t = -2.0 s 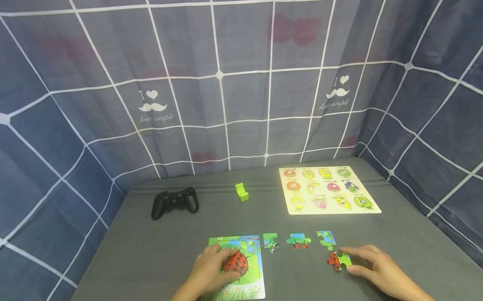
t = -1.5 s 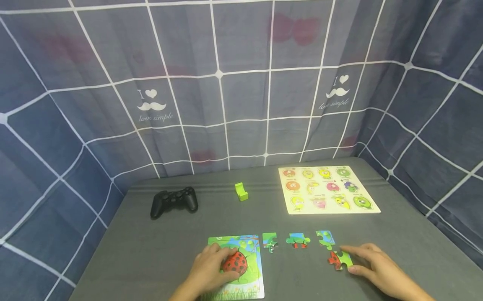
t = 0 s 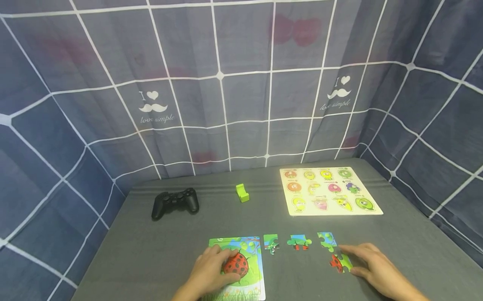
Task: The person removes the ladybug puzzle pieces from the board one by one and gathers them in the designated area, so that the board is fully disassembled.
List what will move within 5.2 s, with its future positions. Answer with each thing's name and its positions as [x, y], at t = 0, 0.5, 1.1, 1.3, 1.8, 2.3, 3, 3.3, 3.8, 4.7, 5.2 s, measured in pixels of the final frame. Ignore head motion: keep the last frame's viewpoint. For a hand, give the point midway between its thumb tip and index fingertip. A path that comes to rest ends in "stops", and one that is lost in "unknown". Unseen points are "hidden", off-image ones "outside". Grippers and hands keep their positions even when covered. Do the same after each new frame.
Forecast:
red black-spotted puzzle piece: [237, 265] [237, 265] [237, 265] [237, 265] [233, 265] [234, 264] [235, 264] [236, 264] [236, 264] [319, 266] [311, 266]
right hand: [345, 264] [315, 256] [249, 264] [240, 266] [235, 273] [236, 272] [236, 274] [236, 275] [241, 270] [324, 269] [315, 271]

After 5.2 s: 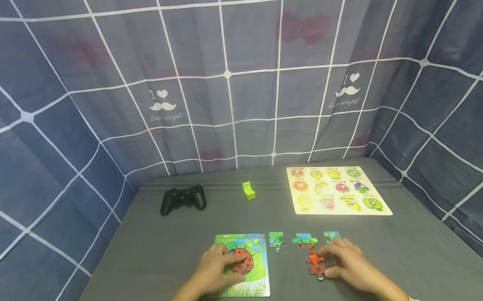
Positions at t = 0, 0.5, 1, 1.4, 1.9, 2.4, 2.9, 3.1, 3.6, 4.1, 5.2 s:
left hand: [244, 271] [244, 271] [245, 272] [245, 271] [245, 271] [245, 271] [245, 272] [244, 269] [239, 263] [230, 270] [230, 272]
right hand: [320, 269] [320, 270] [320, 269] [321, 270] [320, 269] [321, 268] [291, 255] [258, 260] [231, 272] [231, 273] [227, 273]

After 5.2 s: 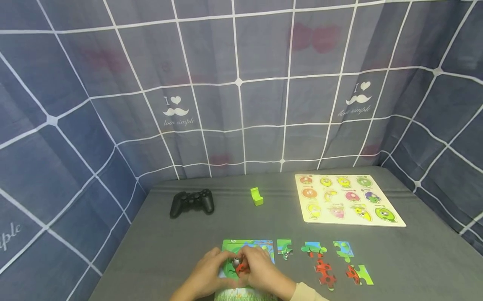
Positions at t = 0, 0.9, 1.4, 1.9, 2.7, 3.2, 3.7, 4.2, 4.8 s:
dark green ladybug-face puzzle piece: [232, 268] [232, 268] [232, 268] [230, 269] [230, 270] [231, 269] [237, 269] [307, 262] [312, 269]
left hand: [237, 276] [235, 273] [234, 274] [235, 279] [235, 280] [234, 281] [235, 283] [234, 281] [224, 281]
right hand: [234, 277] [232, 277] [229, 281] [233, 278] [233, 283] [235, 287] [243, 285] [304, 273] [312, 280]

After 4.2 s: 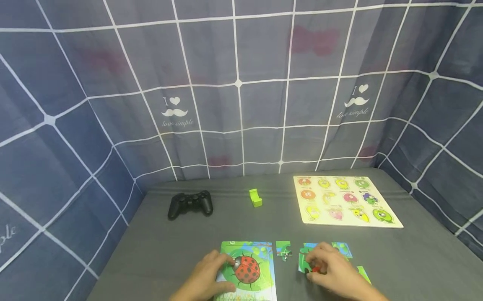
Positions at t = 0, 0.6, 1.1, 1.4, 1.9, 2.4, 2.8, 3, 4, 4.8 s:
dark green ladybug-face puzzle piece: [306, 263] [312, 271] [299, 273] [295, 272] [290, 272] stops
ladybug puzzle board: [246, 273] [241, 272] [233, 270] stops
left hand: [234, 283] [223, 283] [214, 285] stops
right hand: [304, 275] [311, 282] [299, 283] [294, 280] [290, 279] [290, 281] [289, 281] [289, 281] [289, 281] [293, 279]

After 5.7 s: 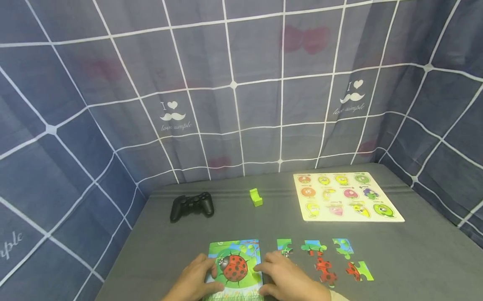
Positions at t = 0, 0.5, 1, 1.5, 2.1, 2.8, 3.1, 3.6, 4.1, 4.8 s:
light green and white corner puzzle piece: [252, 292] [252, 292] [250, 289] [252, 288] [260, 283] outside outside outside [376, 299] outside
left hand: [217, 288] [229, 286] [232, 286] stops
right hand: [255, 285] [247, 295] [246, 293] [246, 292] [258, 289] outside outside outside stops

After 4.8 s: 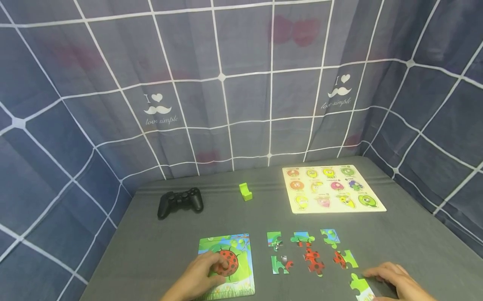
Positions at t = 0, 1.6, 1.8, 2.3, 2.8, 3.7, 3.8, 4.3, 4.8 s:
green and white grass edge puzzle piece: [226, 289] [226, 289] [226, 289] [226, 289] [226, 289] [223, 286] [224, 287] [220, 286] [269, 272]
left hand: [225, 280] [223, 281] [224, 283] [225, 282] [221, 279] [216, 279] [216, 279] [219, 271] [220, 272]
right hand: [369, 291] [352, 283] [312, 283] [233, 281] [226, 289] [226, 290] [226, 289] [222, 291] [270, 277]

